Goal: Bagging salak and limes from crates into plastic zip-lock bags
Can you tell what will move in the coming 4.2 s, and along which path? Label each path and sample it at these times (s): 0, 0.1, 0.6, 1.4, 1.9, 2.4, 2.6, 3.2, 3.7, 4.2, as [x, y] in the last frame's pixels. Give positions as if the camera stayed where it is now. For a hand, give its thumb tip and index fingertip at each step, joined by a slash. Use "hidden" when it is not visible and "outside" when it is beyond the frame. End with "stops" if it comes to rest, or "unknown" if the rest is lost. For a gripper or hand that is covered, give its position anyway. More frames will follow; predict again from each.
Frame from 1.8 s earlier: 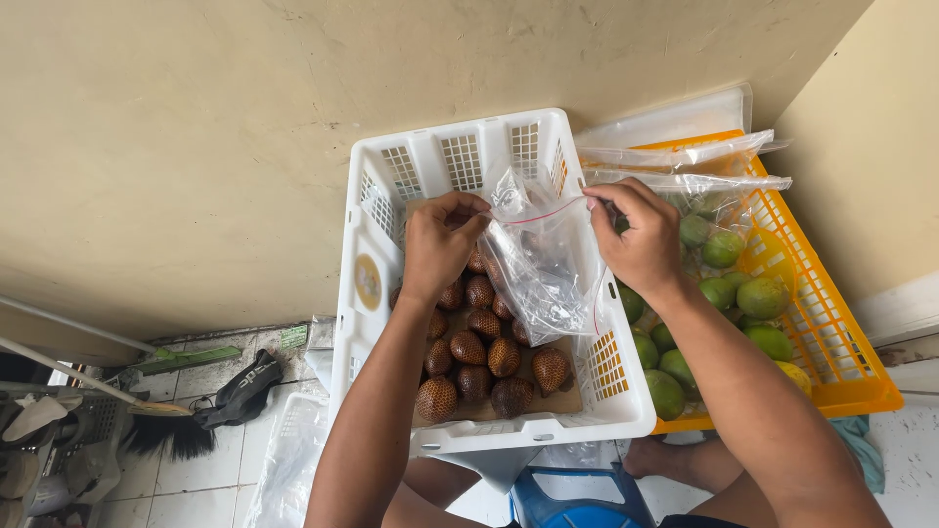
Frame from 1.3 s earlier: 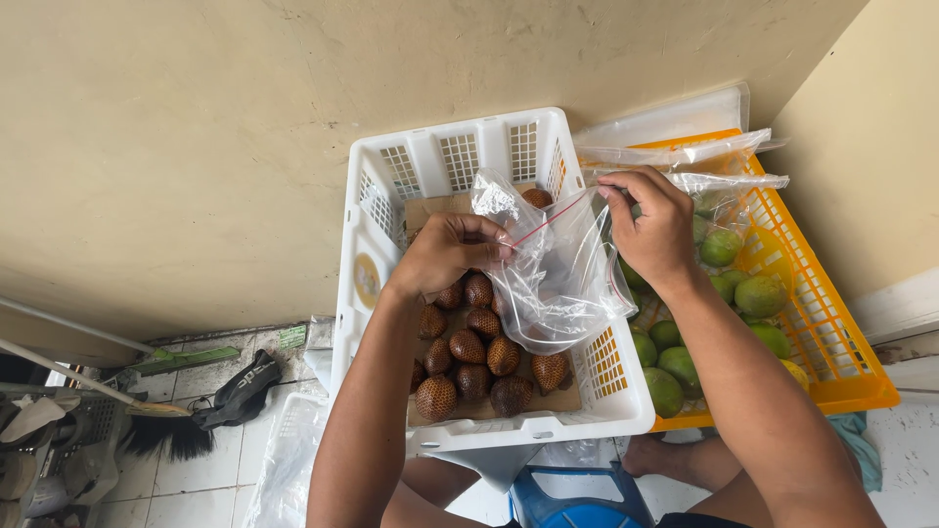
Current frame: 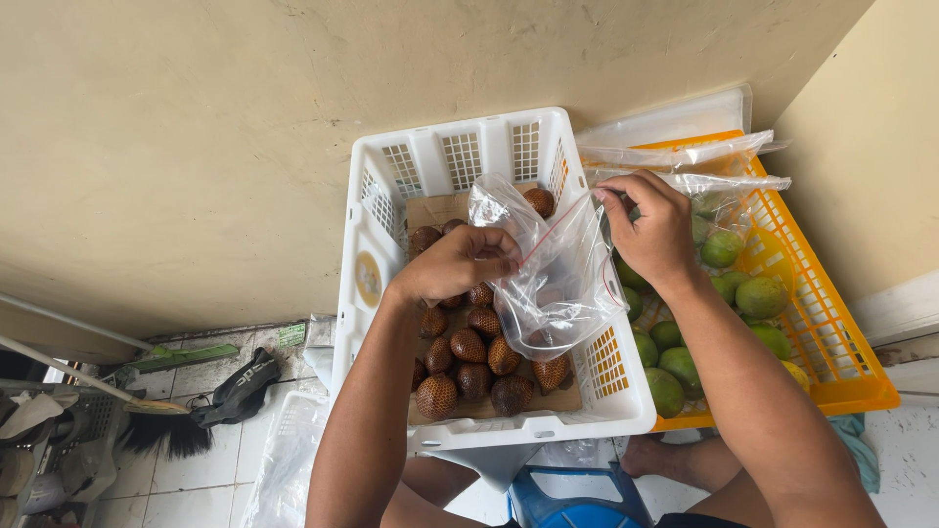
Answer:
clear zip-lock bag with red seal: [552, 273] [550, 267] [500, 221] [515, 196] [532, 193] [532, 186] [529, 193] [528, 185] [534, 168] [515, 182]
left hand: [513, 264]/[523, 261] [502, 241]/[512, 238] [408, 178]/[411, 174] [420, 185]/[419, 178] [441, 199]/[434, 189] [430, 199]/[421, 186] [426, 192]/[417, 189] [448, 198]/[421, 171] [402, 188]/[402, 164] [391, 187]/[385, 177]
right hand: [601, 186]/[599, 185] [598, 191]/[596, 185] [588, 231]/[583, 201] [633, 180]/[627, 167] [658, 169]/[655, 147] [653, 163]/[643, 165] [668, 160]/[664, 167] [637, 187]/[632, 153] [692, 149]/[684, 141] [636, 170]/[649, 166]

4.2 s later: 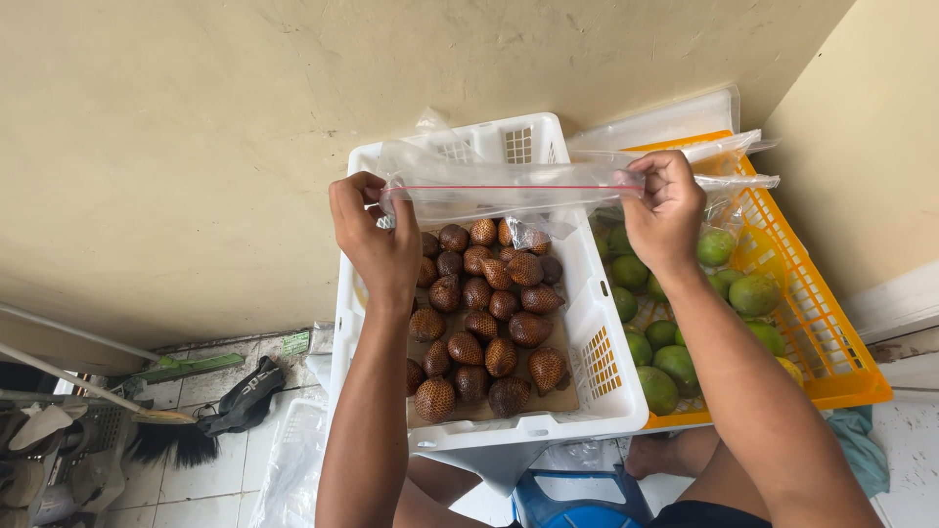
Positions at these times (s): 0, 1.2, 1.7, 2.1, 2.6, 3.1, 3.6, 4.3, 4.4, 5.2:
clear zip-lock bag with red seal: [506, 185] [492, 187] [495, 186] [512, 179] [547, 187] [545, 191] [540, 184] [464, 160] [464, 164] [463, 182]
left hand: [385, 192]/[378, 183] [369, 183]/[359, 184] [373, 180]/[360, 191] [378, 185]/[368, 187] [447, 195]/[447, 188] [427, 190]/[430, 191] [400, 189]/[393, 179] [359, 186]/[329, 176] [353, 186]/[335, 179] [377, 196]/[367, 193]
right hand: [625, 171]/[638, 166] [617, 187]/[629, 177] [628, 173]/[645, 166] [650, 153]/[658, 148] [676, 148]/[676, 148] [687, 141]/[697, 175] [680, 159]/[671, 143] [595, 96]/[607, 71] [584, 113]/[594, 78] [569, 150]/[563, 124]

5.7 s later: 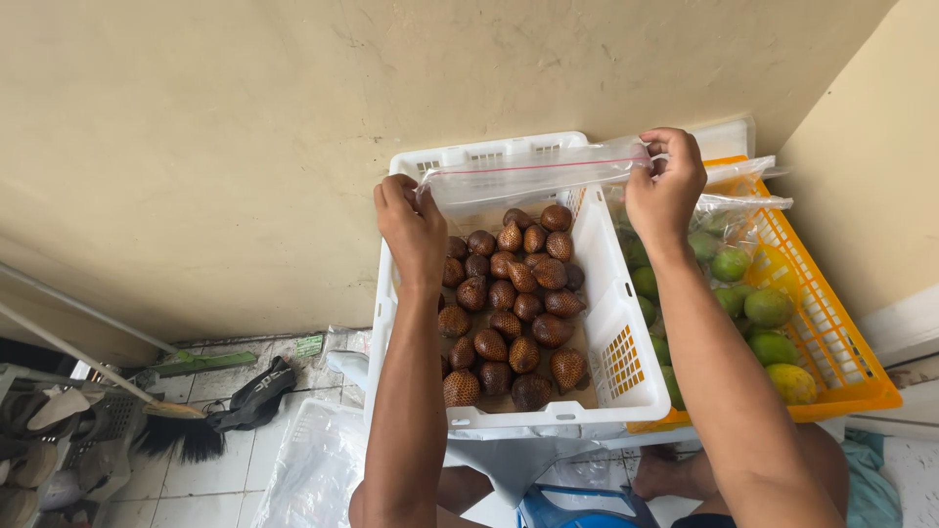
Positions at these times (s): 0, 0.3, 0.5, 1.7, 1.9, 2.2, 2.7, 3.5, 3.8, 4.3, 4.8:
clear zip-lock bag with red seal: [534, 173] [528, 182] [530, 181] [530, 194] [513, 191] [526, 183] [549, 183] [545, 195] [536, 191] [543, 177] [528, 179]
left hand: [417, 193]/[413, 186] [434, 195]/[423, 186] [430, 197]/[418, 186] [444, 200]/[443, 189] [422, 191]/[413, 179] [434, 190]/[416, 183] [452, 190]/[448, 187] [473, 204]/[457, 187] [430, 200]/[420, 189] [431, 191]/[426, 169] [419, 199]/[415, 183]
right hand: [648, 148]/[649, 139] [633, 172]/[640, 160] [645, 173]/[643, 152] [622, 190]/[620, 166] [616, 197]/[603, 179] [627, 177]/[634, 168] [646, 173]/[648, 157] [623, 202]/[627, 165] [633, 191]/[641, 161] [650, 174]/[660, 163] [627, 181]/[631, 153]

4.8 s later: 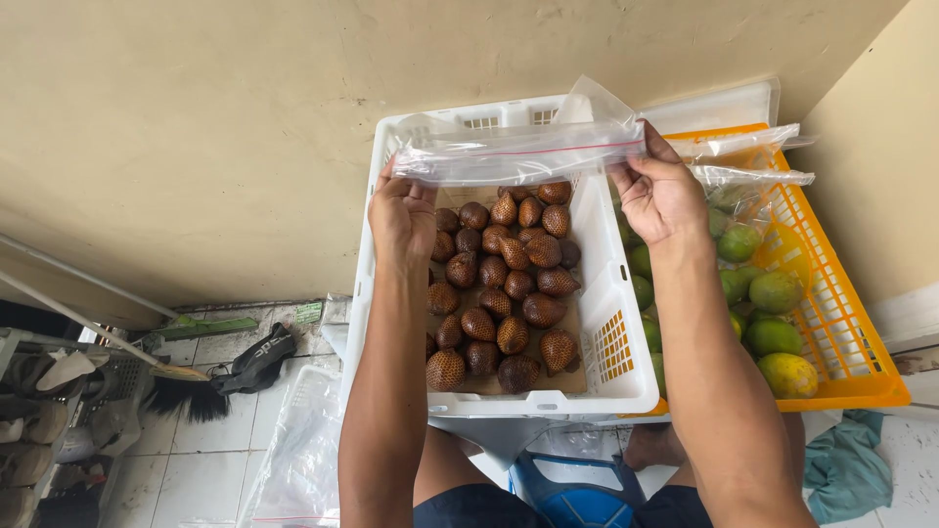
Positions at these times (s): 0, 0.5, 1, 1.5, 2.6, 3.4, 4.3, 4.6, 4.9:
clear zip-lock bag with red seal: [521, 150] [553, 188] [545, 172] [513, 166] [537, 251] [547, 324] [530, 321] stops
yellowish-green lime: [775, 292] [775, 292] [775, 292] [775, 292] [775, 292] [775, 292] [769, 295] [761, 293] [778, 230]
left hand: [402, 170]/[398, 151] [458, 171]/[463, 178] [456, 177]/[443, 182] [414, 172]/[401, 157] [498, 222]/[514, 218] [500, 255]/[507, 259] [531, 243]/[531, 245] [528, 240]/[525, 238] [521, 233]/[526, 230]
right hand: [630, 152]/[637, 121] [654, 145]/[653, 156] [635, 168]/[642, 147] [616, 172]/[632, 131] [585, 218]/[566, 184] [564, 369]/[513, 312] [773, 312]/[766, 276] [764, 311]/[752, 277] [769, 259]/[751, 209]

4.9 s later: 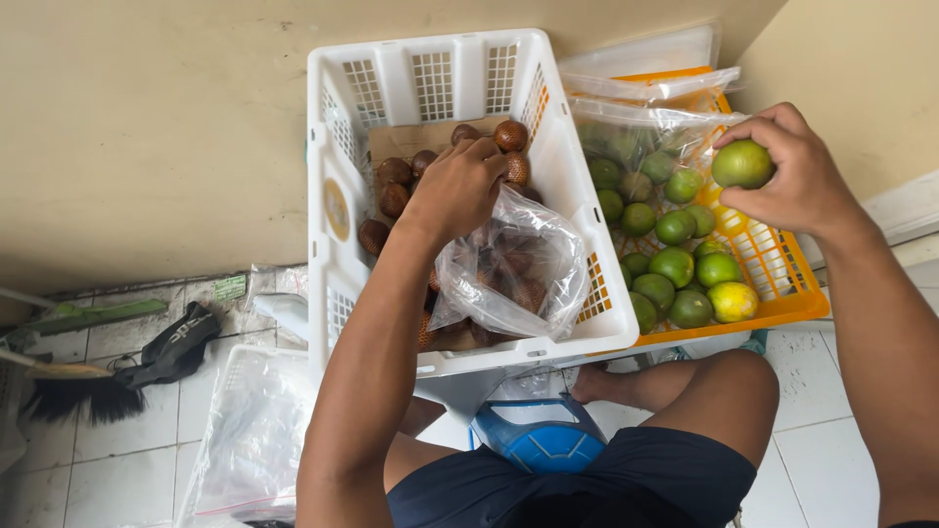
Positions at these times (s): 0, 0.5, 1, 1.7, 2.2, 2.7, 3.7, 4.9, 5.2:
clear zip-lock bag with red seal: [511, 268] [503, 286] [505, 282] [508, 271] [504, 265] [502, 266] [505, 278] [503, 267] [502, 267]
yellowish-green lime: [742, 164] [514, 256] [498, 251] [486, 252] stops
green lime: [675, 227] [675, 227] [675, 227] [675, 227] [675, 227] [670, 225] [521, 252] [510, 281] [510, 281]
left hand: [497, 175]/[500, 172] [492, 206]/[484, 198] [469, 223]/[472, 223] [469, 217]/[473, 212] [464, 211]/[472, 213] [468, 216]/[475, 213] stops
right hand: [733, 192]/[721, 143] [529, 277]/[495, 253] [511, 265]/[490, 237] [526, 214]/[523, 212] [719, 79]/[700, 119] [655, 241]/[668, 213] [521, 275]/[509, 235] [643, 183]/[643, 174] [628, 233]/[643, 202]

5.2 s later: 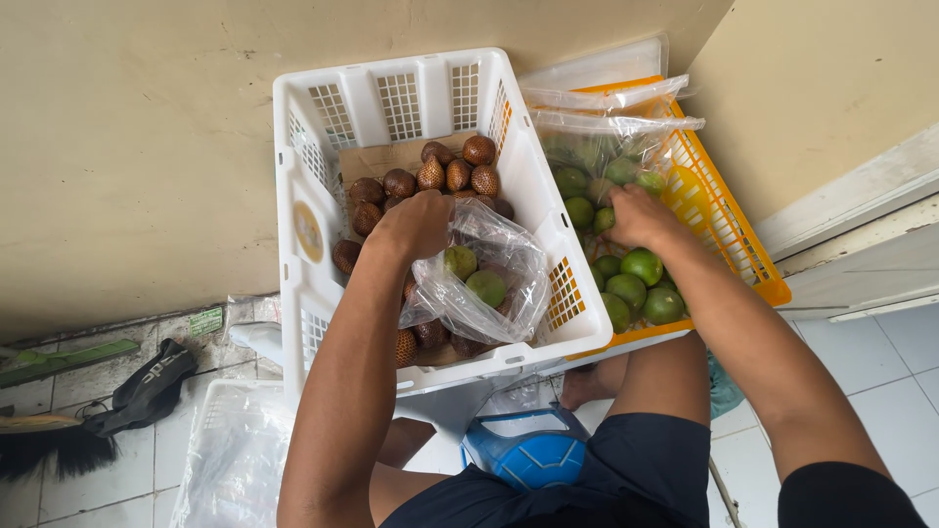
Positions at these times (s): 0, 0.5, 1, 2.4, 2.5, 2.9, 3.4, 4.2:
green lime: [605, 220] [639, 174] [494, 244] [431, 308] stops
dull green lime: [658, 229] [658, 229] [658, 229] [658, 229] [658, 229] [652, 234] [653, 238] [621, 193]
left hand: [438, 233]/[447, 225] [438, 232]/[448, 226] [462, 276]/[434, 193] [460, 196]/[433, 192] [461, 204]/[440, 194] [462, 208]/[451, 195] stops
right hand: [598, 237]/[610, 206] [646, 143]/[630, 162] [502, 260]/[470, 226] [638, 144]/[638, 159] [625, 174]/[625, 183] [650, 215]/[651, 208] [647, 228]/[658, 220] [624, 176]/[599, 179]

